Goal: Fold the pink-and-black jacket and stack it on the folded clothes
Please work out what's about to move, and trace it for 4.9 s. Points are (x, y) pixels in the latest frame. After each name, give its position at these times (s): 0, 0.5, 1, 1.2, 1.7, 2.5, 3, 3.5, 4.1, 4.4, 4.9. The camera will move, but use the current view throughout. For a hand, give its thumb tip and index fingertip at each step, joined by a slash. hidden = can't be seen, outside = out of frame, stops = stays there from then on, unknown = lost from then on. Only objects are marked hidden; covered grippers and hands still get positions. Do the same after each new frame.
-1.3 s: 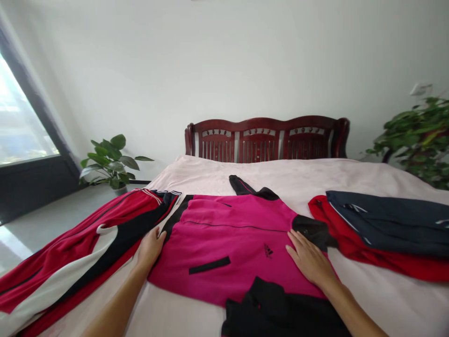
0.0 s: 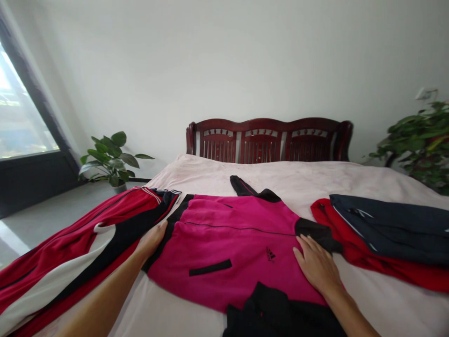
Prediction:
right hand: (297, 247)/(297, 236) (300, 247)/(303, 235) (298, 227)/(306, 227) (303, 229)/(303, 229) (284, 226)/(281, 219) (275, 224)/(277, 217) (255, 214)/(257, 207) (262, 212)/(263, 209) (265, 211)/(270, 207) (267, 213)/(271, 208) (280, 218)/(284, 211)

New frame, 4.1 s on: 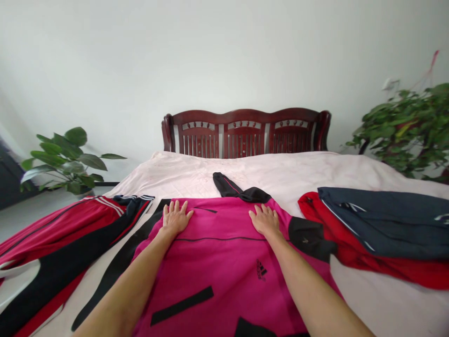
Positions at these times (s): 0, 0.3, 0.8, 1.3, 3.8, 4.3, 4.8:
left hand: (193, 210)/(186, 201) (179, 221)/(174, 210) (172, 227)/(171, 218) (185, 238)/(187, 225) (211, 232)/(205, 206) (181, 232)/(181, 224) (150, 235)/(147, 227)
right hand: (251, 210)/(257, 205) (253, 213)/(258, 206) (267, 217)/(272, 208) (257, 189)/(257, 188) (245, 154)/(247, 149) (269, 224)/(270, 214) (279, 226)/(280, 217)

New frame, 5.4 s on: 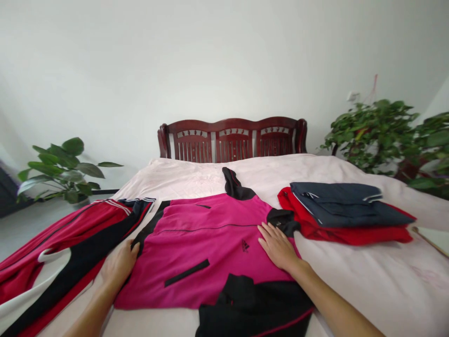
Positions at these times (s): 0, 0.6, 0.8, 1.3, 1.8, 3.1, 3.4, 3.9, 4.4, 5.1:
left hand: (137, 243)/(135, 243) (132, 257)/(125, 253) stops
right hand: (260, 239)/(258, 227) (267, 254)/(264, 240) (270, 252)/(266, 241) (273, 251)/(267, 242) stops

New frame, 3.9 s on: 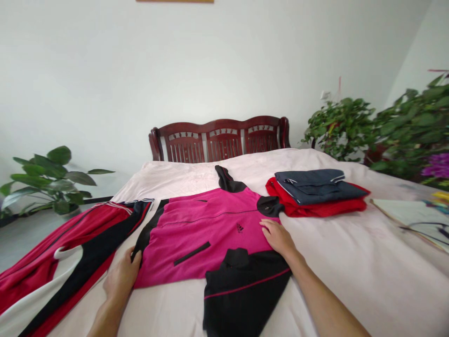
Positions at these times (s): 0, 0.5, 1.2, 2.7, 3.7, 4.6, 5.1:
left hand: (139, 248)/(135, 246) (140, 248)/(135, 247) (139, 247)/(134, 244) (140, 247)/(129, 242) (133, 250)/(128, 247) (174, 255)/(170, 239) (169, 254)/(165, 240)

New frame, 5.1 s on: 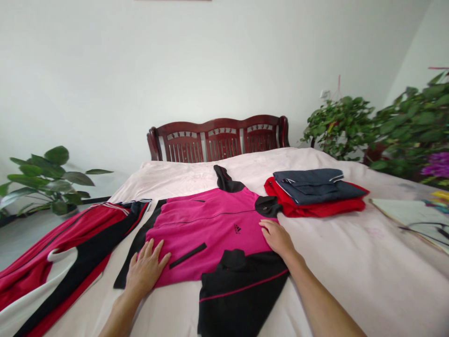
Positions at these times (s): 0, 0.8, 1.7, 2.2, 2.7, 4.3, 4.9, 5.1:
left hand: (165, 255)/(161, 241) (136, 248)/(138, 248) (145, 247)/(137, 251) (145, 247)/(148, 245) (137, 250)/(133, 258) unknown

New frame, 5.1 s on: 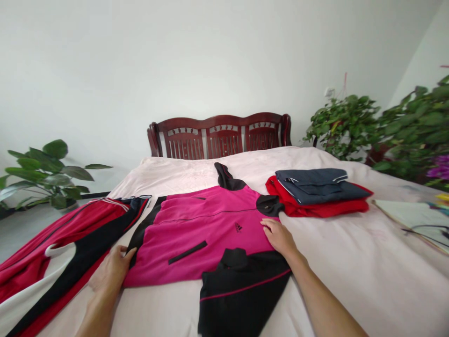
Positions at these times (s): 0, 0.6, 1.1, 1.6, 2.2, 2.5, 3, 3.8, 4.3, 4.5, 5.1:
left hand: (136, 244)/(127, 250) (160, 245)/(158, 234) stops

